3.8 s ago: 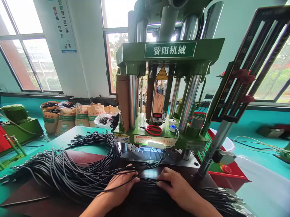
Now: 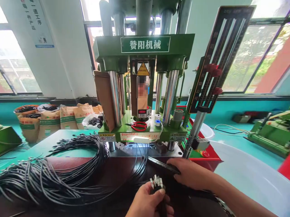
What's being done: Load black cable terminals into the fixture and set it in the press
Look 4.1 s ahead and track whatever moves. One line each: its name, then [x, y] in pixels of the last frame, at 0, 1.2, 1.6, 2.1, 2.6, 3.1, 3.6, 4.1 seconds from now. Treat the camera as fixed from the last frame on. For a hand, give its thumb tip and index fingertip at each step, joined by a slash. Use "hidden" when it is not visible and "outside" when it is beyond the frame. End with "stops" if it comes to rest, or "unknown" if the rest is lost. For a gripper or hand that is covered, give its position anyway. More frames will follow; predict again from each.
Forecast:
long slotted metal fixture bar: [169, 167] [171, 180] [172, 183] [176, 183] [173, 183] [178, 187] [175, 189] [176, 189]
left hand: [168, 187]/[163, 189] [180, 199]/[173, 210] [177, 197]/[171, 203] [176, 191]/[169, 200] [178, 193]/[171, 203] [167, 192]/[163, 189] [176, 193]/[170, 199] [170, 189]/[167, 191]
right hand: [179, 173]/[170, 168] [175, 182]/[167, 178] [177, 184]/[169, 178] [180, 184]/[171, 180] [179, 188]/[170, 180] [184, 188]/[176, 183] [180, 190]/[169, 187] [182, 191]/[172, 186]

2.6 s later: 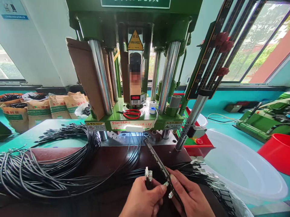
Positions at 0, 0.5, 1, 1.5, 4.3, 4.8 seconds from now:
bunch of black cables with terminals: [149, 184] [147, 183] [150, 183] [149, 181] [151, 185] [154, 191]
left hand: [169, 182]/[161, 191] [157, 182]/[154, 177] [167, 182]/[161, 187] [161, 179]/[158, 180] [151, 171]/[149, 176] [154, 172]/[153, 181]
right hand: [170, 177]/[161, 169] [175, 176]/[167, 171] [171, 179]/[160, 175] [174, 180]/[163, 175] unknown

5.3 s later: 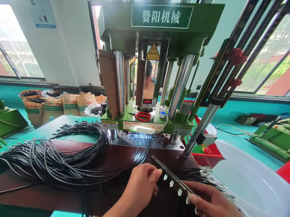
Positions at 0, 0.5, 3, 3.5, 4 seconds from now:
long slotted metal fixture bar: [174, 178] [171, 156] [170, 157] [170, 157] [174, 158]
bunch of black cables with terminals: [161, 193] [162, 170] [158, 168] [158, 168] [164, 168]
bunch of black cables with terminals: [140, 156] [141, 151] [40, 113] hidden hidden
left hand: [159, 166]/[158, 174] [150, 144]/[147, 145] [68, 111]/[72, 116] [125, 135]/[124, 139] [156, 148]/[157, 147]
right hand: [186, 187]/[178, 181] [179, 162]/[178, 166] [146, 130]/[147, 133] [143, 140]/[144, 139] [197, 176]/[189, 169]

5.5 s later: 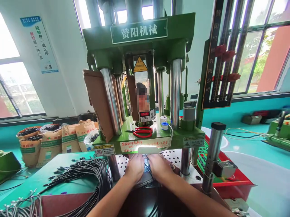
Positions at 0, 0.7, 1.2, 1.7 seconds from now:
bunch of black cables with terminals: [155, 190] [145, 188] [157, 187] [158, 186]
left hand: [145, 160]/[147, 156] [140, 164]/[145, 155] [148, 163]/[150, 154] [155, 163]/[156, 156]
right hand: [151, 159]/[148, 159] [142, 161]/[144, 159] [156, 158]/[157, 156] unknown

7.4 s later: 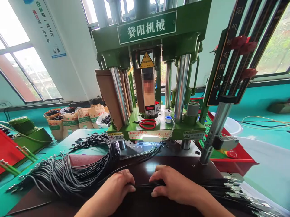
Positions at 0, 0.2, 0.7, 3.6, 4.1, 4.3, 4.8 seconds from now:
long slotted metal fixture bar: hidden hidden hidden [169, 164] [192, 185] [191, 186] [190, 187]
bunch of black cables with terminals: [143, 186] [143, 180] [144, 183] hidden [177, 200] [180, 201] [180, 201]
right hand: [154, 197]/[150, 184] [152, 182]/[153, 185] [154, 190]/[157, 189] [182, 172]/[173, 167] [198, 187]/[189, 178] [197, 187]/[188, 179] [194, 190]/[186, 180]

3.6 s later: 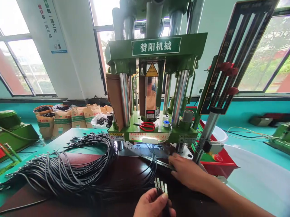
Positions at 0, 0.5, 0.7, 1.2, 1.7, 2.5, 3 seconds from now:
long slotted metal fixture bar: [164, 165] [184, 182] [183, 183] [182, 184] [190, 187] [186, 188] [189, 189]
bunch of black cables with terminals: hidden [172, 195] [174, 196] [174, 196] [171, 193] [172, 194] [165, 191]
right hand: [176, 171]/[168, 167] [190, 183]/[182, 177] [188, 183]/[181, 178] [186, 185]/[179, 178] [196, 188]/[188, 180] [191, 193]/[182, 183] [195, 193]/[185, 184]

